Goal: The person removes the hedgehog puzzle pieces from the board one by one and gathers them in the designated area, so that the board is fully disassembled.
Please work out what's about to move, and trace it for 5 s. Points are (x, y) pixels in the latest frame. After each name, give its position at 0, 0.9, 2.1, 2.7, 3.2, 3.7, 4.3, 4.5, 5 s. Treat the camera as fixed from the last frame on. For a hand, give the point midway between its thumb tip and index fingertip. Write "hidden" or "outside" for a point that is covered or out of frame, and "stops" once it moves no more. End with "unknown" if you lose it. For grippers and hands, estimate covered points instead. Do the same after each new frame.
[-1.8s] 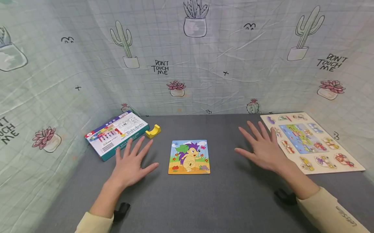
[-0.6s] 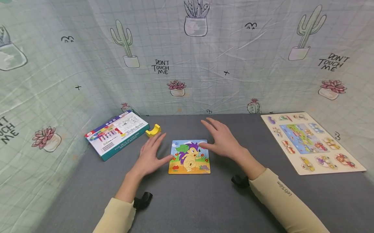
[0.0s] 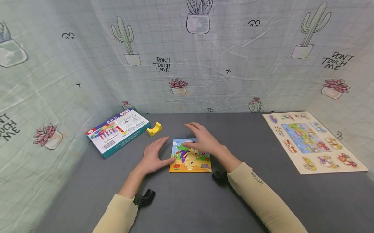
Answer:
puzzle piece with blue sky and green tree: (180, 144) (180, 144) (181, 143) (184, 139) (204, 136) (215, 136) (218, 138) stops
left hand: (170, 148) (173, 155) (174, 155) unknown
right hand: (183, 135) (177, 146) (176, 144) (181, 137) (202, 133) (212, 134) (215, 136) (214, 137) (214, 141)

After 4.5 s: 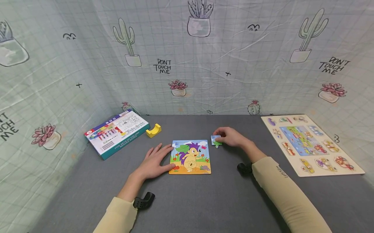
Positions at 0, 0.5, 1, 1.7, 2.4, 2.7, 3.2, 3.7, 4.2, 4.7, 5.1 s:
right hand: (214, 139) (213, 143) (213, 144) (213, 144) (208, 139) (200, 140) (188, 145) (187, 148) (188, 146) stops

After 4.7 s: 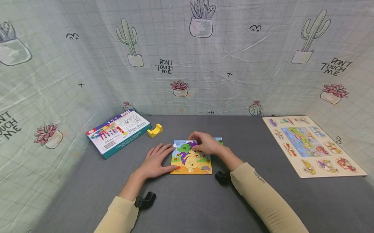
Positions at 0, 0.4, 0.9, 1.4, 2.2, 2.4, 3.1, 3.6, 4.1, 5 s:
puzzle piece with green leaves and purple spikes: (189, 145) (189, 145) (192, 143) (205, 142) (229, 141) stops
right hand: (189, 145) (189, 144) (191, 142) (206, 139) (230, 139) (231, 138) (231, 141) (232, 141) (232, 140) (212, 136)

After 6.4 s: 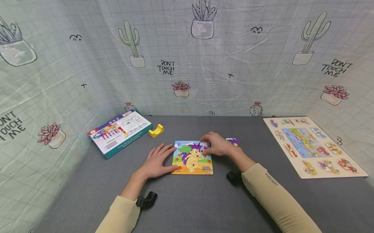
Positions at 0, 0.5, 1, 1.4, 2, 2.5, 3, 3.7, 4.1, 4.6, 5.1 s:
puzzle piece with cloud and pink butterfly: (203, 146) (202, 146) (202, 144) (207, 141) (220, 138) (229, 136) (237, 137) (243, 138) (244, 140) stops
right hand: (200, 148) (200, 145) (200, 142) (206, 139) (219, 136) (228, 135) (236, 134) (241, 135) (243, 137) stops

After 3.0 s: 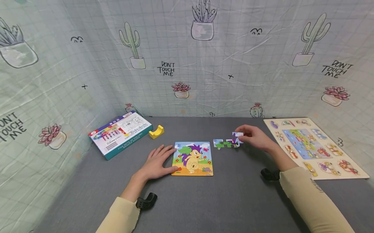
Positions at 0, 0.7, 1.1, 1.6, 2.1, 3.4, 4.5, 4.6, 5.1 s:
puzzle piece with cloud and pink butterfly: (237, 138) (243, 139) (245, 141) stops
right hand: (236, 135) (242, 136) (244, 138) (244, 140) (245, 140) (245, 142) (207, 142) (203, 143) (187, 148)

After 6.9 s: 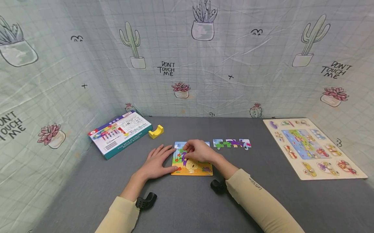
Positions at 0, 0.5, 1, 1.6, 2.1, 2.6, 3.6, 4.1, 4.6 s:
puzzle piece with red flowers and purple spikes: (182, 156) (182, 156) (182, 156) (182, 156) (182, 156) (182, 155) (201, 150) (215, 150) (221, 154)
right hand: (183, 155) (183, 154) (182, 153) (182, 153) (183, 153) (183, 152) (203, 146) (217, 146) (222, 150)

